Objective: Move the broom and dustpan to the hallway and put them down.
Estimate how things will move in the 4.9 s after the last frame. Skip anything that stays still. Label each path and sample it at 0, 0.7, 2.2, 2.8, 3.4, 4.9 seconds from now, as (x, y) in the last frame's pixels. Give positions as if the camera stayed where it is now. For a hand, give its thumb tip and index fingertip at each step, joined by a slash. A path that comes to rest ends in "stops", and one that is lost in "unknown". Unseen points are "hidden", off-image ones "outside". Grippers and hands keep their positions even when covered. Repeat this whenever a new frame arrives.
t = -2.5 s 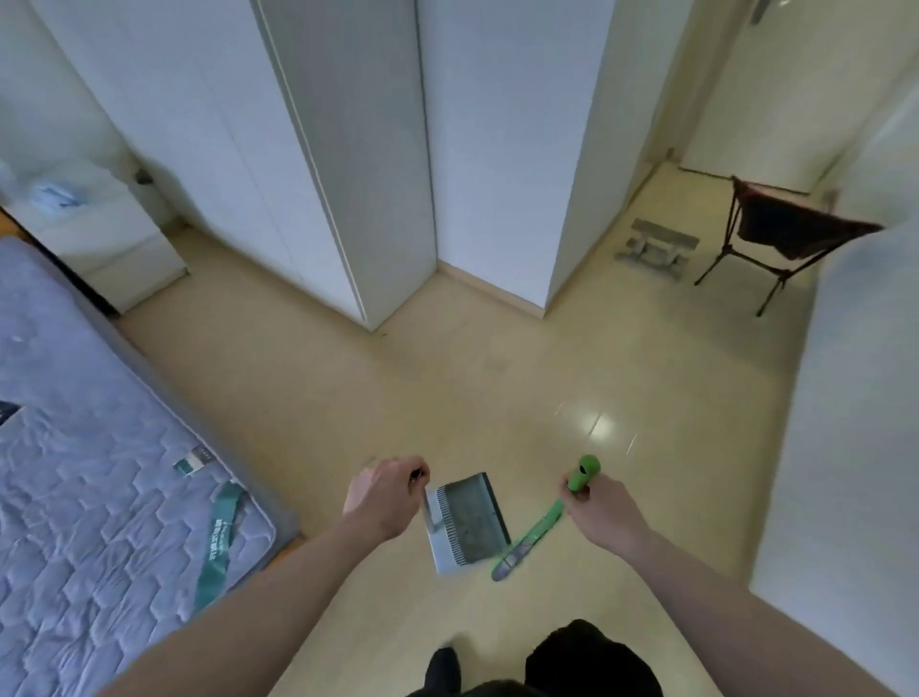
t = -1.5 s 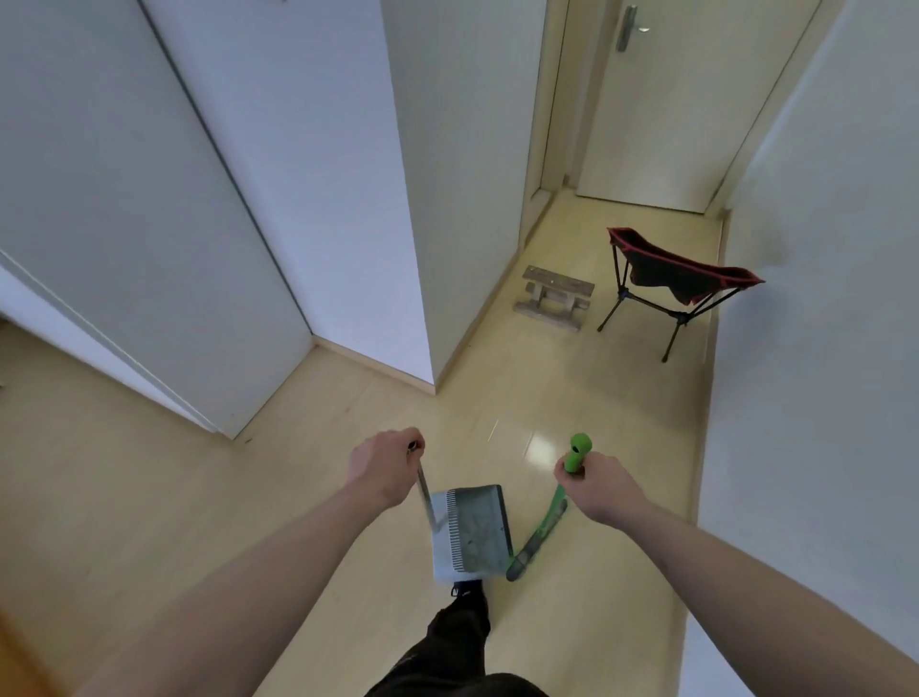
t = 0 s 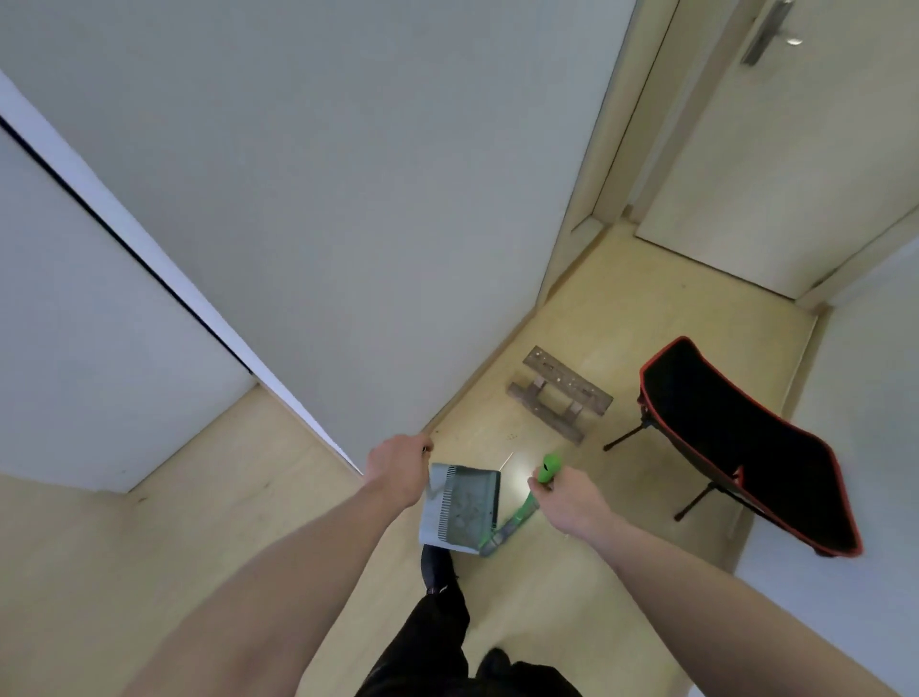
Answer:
green plastic broom: (520, 513) (472, 412) (428, 383) (420, 391) (429, 386) (423, 397)
blue-grey plastic dustpan: (459, 507) (445, 440) (440, 449) stops
left hand: (417, 443)/(429, 442) (406, 409)/(421, 391) (359, 439)/(349, 419) (361, 478)/(346, 456) (366, 469)/(349, 450) (352, 489)/(337, 477)
right hand: (533, 477)/(547, 503) (469, 389)/(483, 404) (423, 359)/(412, 333) (408, 368)/(392, 347) (416, 349)/(407, 336) (411, 378)/(404, 366)

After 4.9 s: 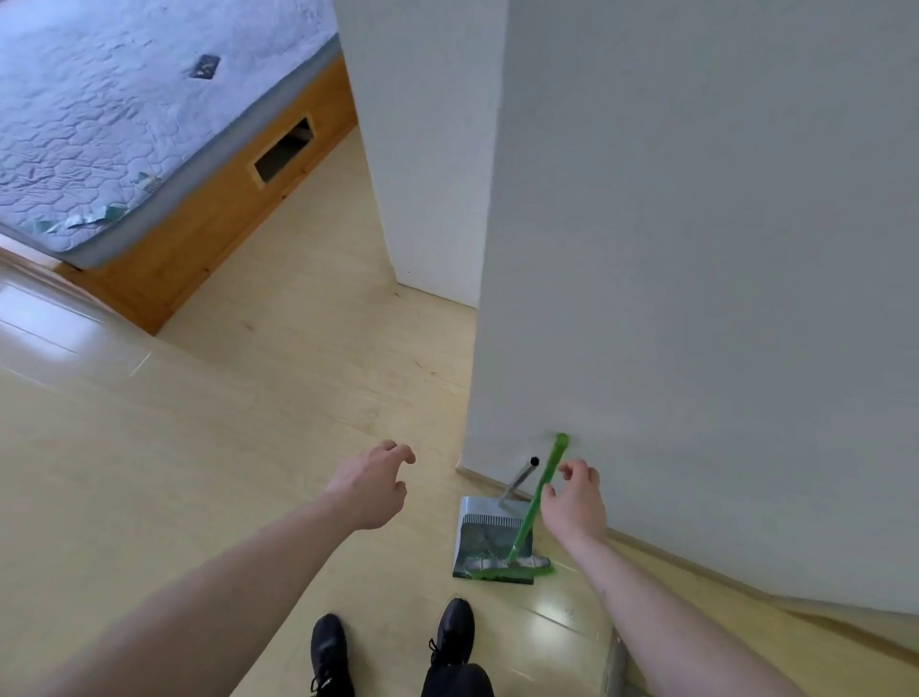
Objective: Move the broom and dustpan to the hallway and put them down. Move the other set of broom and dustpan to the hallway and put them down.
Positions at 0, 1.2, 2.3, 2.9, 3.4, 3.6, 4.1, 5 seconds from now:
left hand: (400, 477)/(411, 454) outside outside outside outside outside outside outside
right hand: (548, 487)/(559, 471) outside outside outside outside outside outside outside

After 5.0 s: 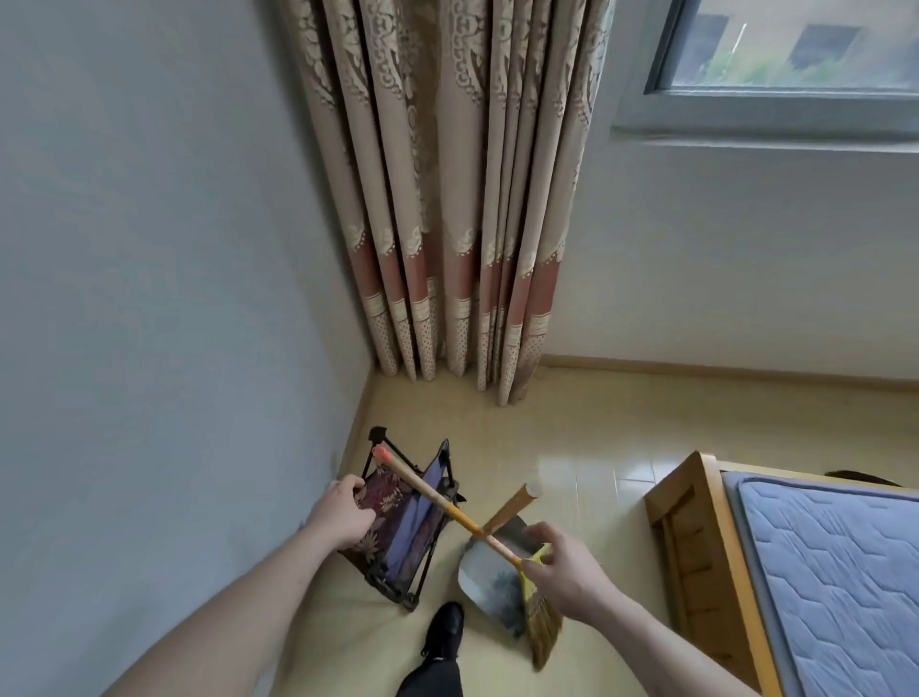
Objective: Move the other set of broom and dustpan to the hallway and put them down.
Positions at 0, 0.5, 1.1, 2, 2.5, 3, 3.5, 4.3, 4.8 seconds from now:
straw broom with red-tipped handle: (474, 529) (477, 533) (510, 550) (578, 585) (573, 596) (573, 653) outside outside hidden
metal dustpan with wooden handle: (491, 578) (491, 578) (491, 578) (544, 523) (529, 516) (517, 573) outside hidden hidden
left hand: (374, 513)/(364, 485) (377, 460)/(378, 436) (457, 481)/(452, 477) (528, 502)/(540, 475) (520, 537)/(517, 519) (519, 554)/(520, 544) outside unknown
right hand: (523, 558)/(521, 531) (493, 479)/(494, 467) (513, 538)/(518, 520) (599, 551)/(597, 546) (582, 563)/(582, 558) (581, 643)/(587, 641) outside unknown

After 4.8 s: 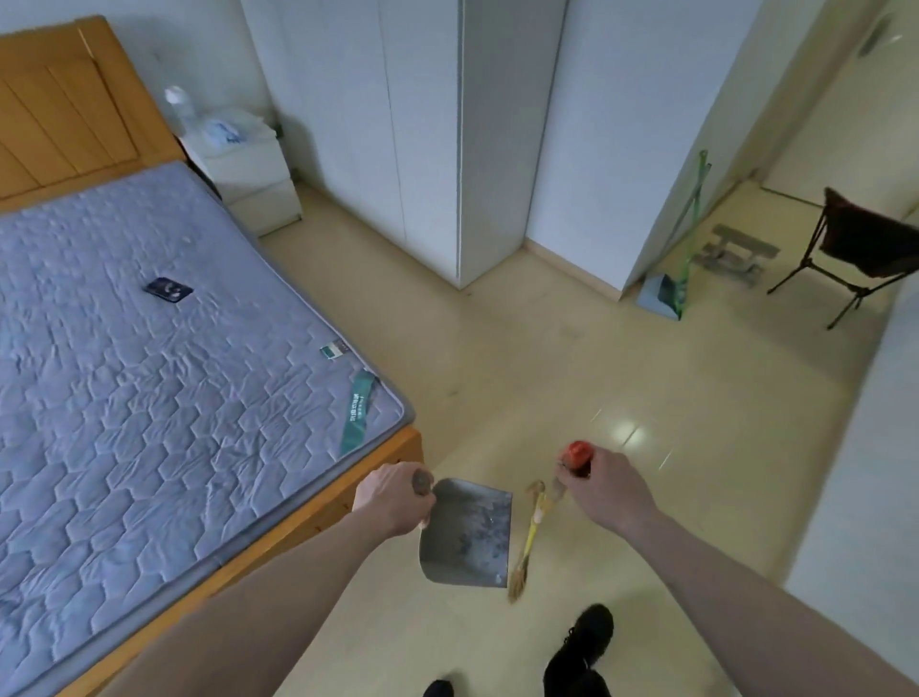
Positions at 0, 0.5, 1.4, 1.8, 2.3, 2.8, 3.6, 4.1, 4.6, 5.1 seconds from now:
straw broom with red-tipped handle: (541, 509) (647, 421) (732, 281) (801, 258) (827, 225) (828, 206) (812, 189) (799, 195) (800, 188) (778, 187)
metal dustpan with wooden handle: (467, 533) (558, 444) (654, 314) (713, 296) (749, 276) (764, 263) (764, 253) (755, 259) stops
left hand: (433, 497)/(432, 492) (552, 380)/(549, 377) (675, 236)/(674, 238) (741, 216)/(738, 218) (783, 194)/(778, 197) (801, 179)/(796, 183) (805, 173)/(796, 175) (816, 177)/(802, 183) (808, 179)/(788, 179) (799, 179)/(780, 180)
right hand: (557, 472)/(561, 479) (668, 350)/(682, 360) (774, 224)/(773, 234) (837, 197)/(846, 208) (853, 170)/(868, 180) (848, 154)/(859, 160) (817, 149)/(831, 153) (801, 152)/(808, 164) (798, 148)/(792, 152) (774, 147)/(766, 149)

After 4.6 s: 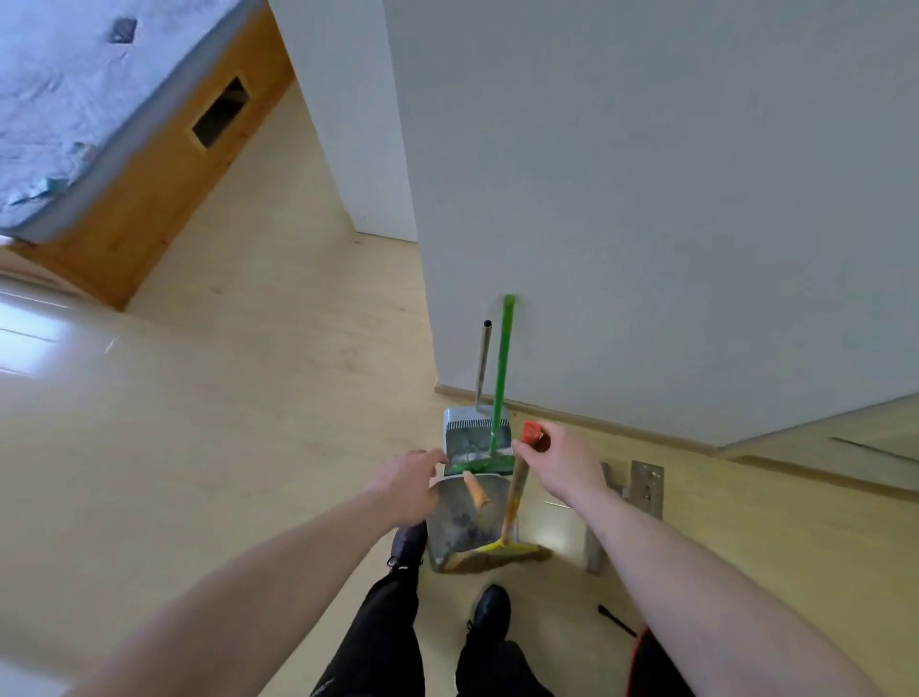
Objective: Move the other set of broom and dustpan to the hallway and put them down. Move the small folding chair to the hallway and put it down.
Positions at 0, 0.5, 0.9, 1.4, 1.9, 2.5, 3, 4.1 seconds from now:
straw broom with red-tipped handle: (513, 507) (506, 467) (509, 452) (509, 452) (509, 452) hidden hidden hidden
left hand: (431, 487)/(447, 455) (401, 463)/(414, 436) (381, 440)/(393, 412) (340, 491)/(346, 453) (29, 524)/(38, 478) outside outside outside
right hand: (513, 438)/(521, 436) (507, 392)/(518, 385) (520, 401)/(529, 387) (467, 451)/(464, 422) (182, 431)/(191, 395) outside outside outside

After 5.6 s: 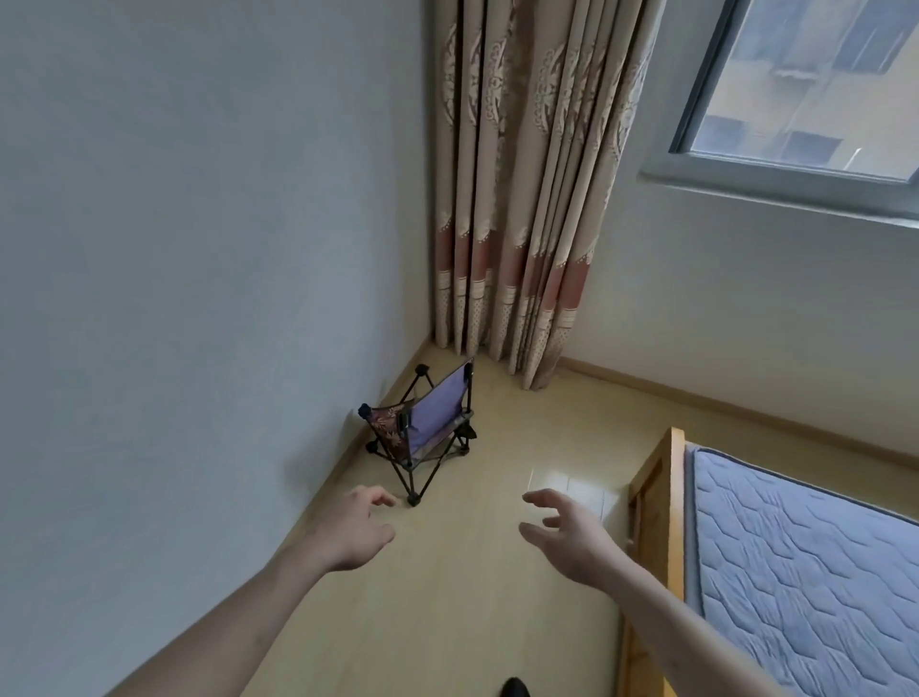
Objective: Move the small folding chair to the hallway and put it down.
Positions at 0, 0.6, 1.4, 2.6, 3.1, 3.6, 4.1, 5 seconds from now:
small floral folding chair: (419, 428) (419, 428) (419, 428) (420, 429) (408, 419) (345, 492) (260, 634) outside
left hand: (389, 529)/(395, 504) (391, 421)/(386, 411) (380, 380)/(377, 376) (395, 414)/(395, 419) (404, 400)/(409, 402) (368, 490)/(377, 485) (294, 668)/(306, 655) outside
right hand: (522, 522)/(524, 493) (488, 381)/(486, 372) (466, 331)/(471, 329) (454, 365)/(459, 370) (448, 333)/(451, 341) (384, 384)/(397, 389) (279, 486)/(294, 487) outside

